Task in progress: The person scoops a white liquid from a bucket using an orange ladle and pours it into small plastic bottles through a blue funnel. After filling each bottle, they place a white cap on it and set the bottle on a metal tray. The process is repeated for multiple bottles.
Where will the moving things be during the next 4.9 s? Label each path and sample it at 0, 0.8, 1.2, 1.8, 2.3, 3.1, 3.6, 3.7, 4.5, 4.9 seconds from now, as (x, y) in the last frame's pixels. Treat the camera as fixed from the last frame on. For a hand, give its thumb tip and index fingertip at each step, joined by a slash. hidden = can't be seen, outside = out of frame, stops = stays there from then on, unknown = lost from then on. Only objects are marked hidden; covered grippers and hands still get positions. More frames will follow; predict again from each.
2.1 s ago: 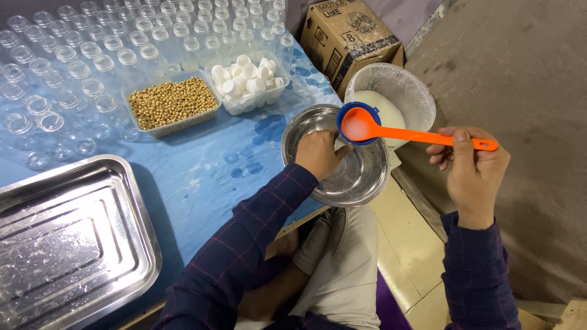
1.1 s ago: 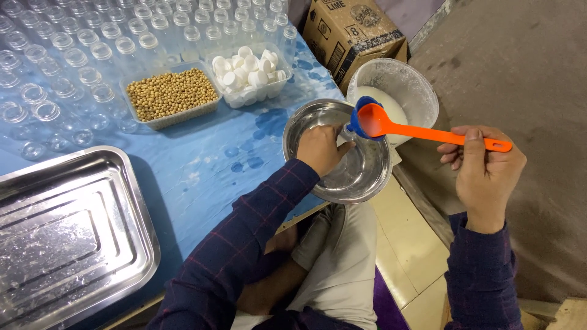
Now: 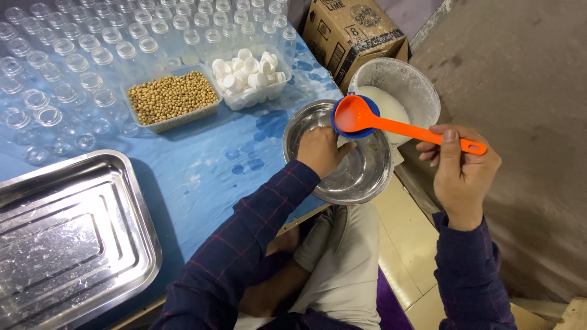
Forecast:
orange plastic ladle: (402, 128) (416, 136) (401, 127) (410, 137) (406, 142) (397, 136) (431, 108) (423, 103) (388, 125) (389, 126)
blue plastic funnel: (355, 119) (364, 124) (356, 115) (362, 119) (368, 125) (360, 120) stops
left hand: (353, 144)/(331, 148) (354, 144)/(343, 137) (352, 145)/(336, 142) (354, 144)/(342, 138) (355, 144)/(344, 134) (354, 145)/(340, 138) (352, 144)/(343, 132) (353, 144)/(341, 134) (349, 145)/(336, 132) (350, 144)/(335, 132)
right hand: (449, 129)/(432, 130) (468, 138)/(449, 139) (441, 140)/(429, 136) (443, 152)/(434, 146) (446, 163)/(437, 154) (431, 178)/(426, 163) (463, 128)/(451, 120) (444, 109)/(439, 105) (387, 122)/(396, 127) (391, 114)/(401, 115)

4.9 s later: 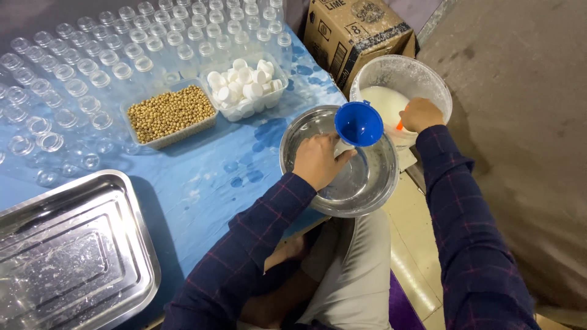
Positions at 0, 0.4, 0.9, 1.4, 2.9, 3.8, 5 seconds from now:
orange plastic ladle: (400, 126) (387, 109) (400, 122) (389, 123) (404, 102) (422, 101) (435, 127)
right hand: (401, 113)/(412, 114) (390, 103)/(395, 112) (401, 109)/(413, 112) (389, 120)/(395, 127) (432, 98)/(422, 98) (457, 99)/(445, 98) (508, 120)/(475, 126)

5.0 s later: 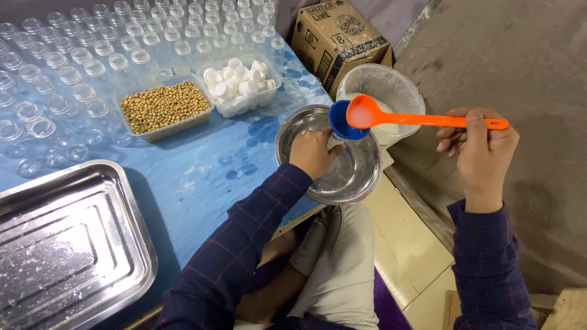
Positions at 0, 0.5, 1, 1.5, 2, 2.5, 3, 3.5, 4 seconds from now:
orange plastic ladle: (415, 119) (395, 126) (409, 131) (395, 118) (392, 126) (398, 121) (387, 131) (394, 136) (380, 139)
left hand: (342, 147)/(333, 136) (343, 147)/(327, 144) (344, 146)/(334, 136) (343, 146)/(328, 142) (344, 145)/(322, 150) (344, 146)/(332, 137) (342, 146)/(329, 141) (343, 146)/(334, 135) (343, 147)/(327, 146)
right hand: (473, 113)/(448, 118) (445, 117)/(423, 123) (456, 121)/(435, 128) (440, 112)/(420, 115) (437, 121)/(418, 123) (440, 125)/(424, 125) (427, 143)/(412, 139) (429, 154)/(419, 146) (412, 171)/(404, 159)

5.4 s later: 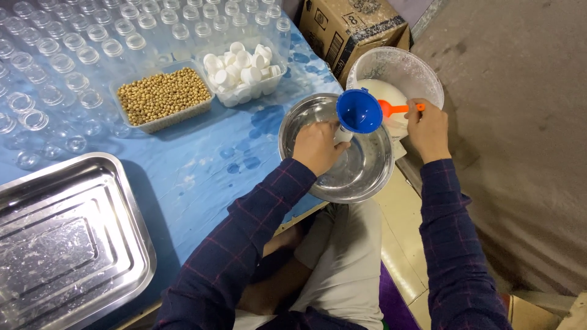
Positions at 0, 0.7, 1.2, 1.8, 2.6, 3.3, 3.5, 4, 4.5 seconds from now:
orange plastic ladle: (399, 109) (450, 95) (425, 117) (434, 115) (453, 109) (440, 150) (407, 172) (377, 173) (342, 218)
blue plastic funnel: (359, 112) (359, 112) (359, 113) (359, 113) (358, 112) (362, 89) (371, 99) (251, 93) (250, 112)
small clear plastic bottle: (340, 137) (341, 136) (340, 136) (341, 136) (340, 136) (346, 122) (349, 131) (257, 132) (249, 143)
left hand: (346, 148)/(336, 129) (347, 142)/(341, 129) (347, 143)/(340, 132) (348, 143)/(339, 132) (348, 144)/(342, 120) (359, 127)/(349, 94) (362, 134)/(354, 99) (269, 129)/(254, 96) (260, 143)/(247, 119)
right hand: (411, 103)/(407, 105) (505, 102)/(483, 100) (487, 124)/(463, 124) (501, 128)/(479, 129) (513, 138)/(491, 126) (474, 168)/(456, 158) (441, 171)/(422, 168) (416, 165)/(411, 157) (334, 160)/(337, 142)

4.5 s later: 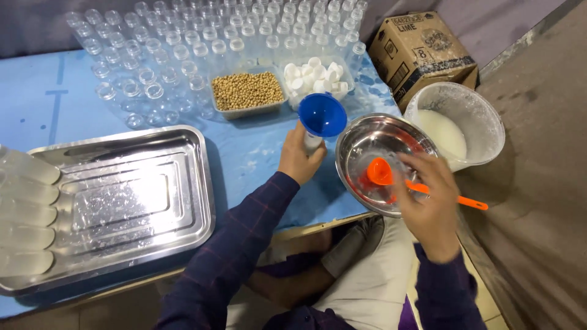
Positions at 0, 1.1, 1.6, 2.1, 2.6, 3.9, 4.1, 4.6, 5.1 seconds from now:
blue plastic funnel: (322, 116) (391, 160) (395, 163) (399, 166) stops
small clear plastic bottle: (312, 143) (312, 143) (305, 136) (305, 135) (306, 137) (305, 144) (295, 154) (278, 179) (319, 158)
white bottle cap: hidden hidden hidden (316, 75) (305, 127) (319, 132) (310, 129) (281, 163) (339, 139)
left hand: (321, 145)/(316, 122) (320, 149)/(312, 135) (315, 138)/(305, 130) (314, 137)/(305, 132) (317, 139)/(309, 137) (314, 154)/(300, 136) (302, 169)/(283, 149) (291, 189)/(259, 163) (275, 210)/(263, 192)
right hand: (392, 170)/(399, 154) (386, 151)/(394, 141) (316, 81)/(319, 52) (311, 83)/(315, 69) (297, 135)/(298, 118) (302, 141)/(315, 113) (313, 130)/(309, 123) (285, 158)/(274, 165) (328, 152)/(338, 134)

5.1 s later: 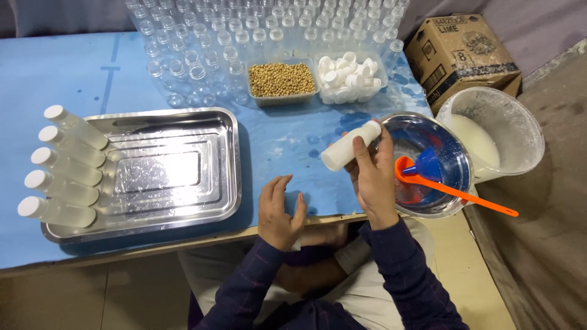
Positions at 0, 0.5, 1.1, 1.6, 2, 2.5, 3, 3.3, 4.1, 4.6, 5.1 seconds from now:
small clear plastic bottle: (349, 147) (363, 155) (400, 145) (411, 150) (450, 161) (378, 180) (347, 186) (323, 179) (131, 134) (86, 128) (75, 129)
white bottle cap: (371, 129) (383, 127) (429, 129) (445, 132) (485, 152) (393, 165) (363, 175) (334, 166) (123, 121) (76, 112) (60, 111)
left hand: (301, 193)/(291, 175) (306, 194)/(302, 185) (306, 194)/(302, 186) (306, 194)/(302, 187) (307, 195)/(302, 187) (358, 196)/(351, 157) (343, 194)/(339, 164) (324, 192)/(316, 164) (177, 173)/(148, 154) (163, 174)/(137, 154) (117, 146)/(116, 132)
right hand: (359, 141)/(370, 125) (365, 147)/(372, 123) (409, 138)/(417, 121) (416, 143)/(434, 126) (461, 152)/(481, 142) (353, 182)/(395, 144) (349, 174)/(351, 156) (315, 183)/(334, 143) (145, 145)/(151, 127) (103, 139)/(109, 119) (126, 136)/(137, 118)

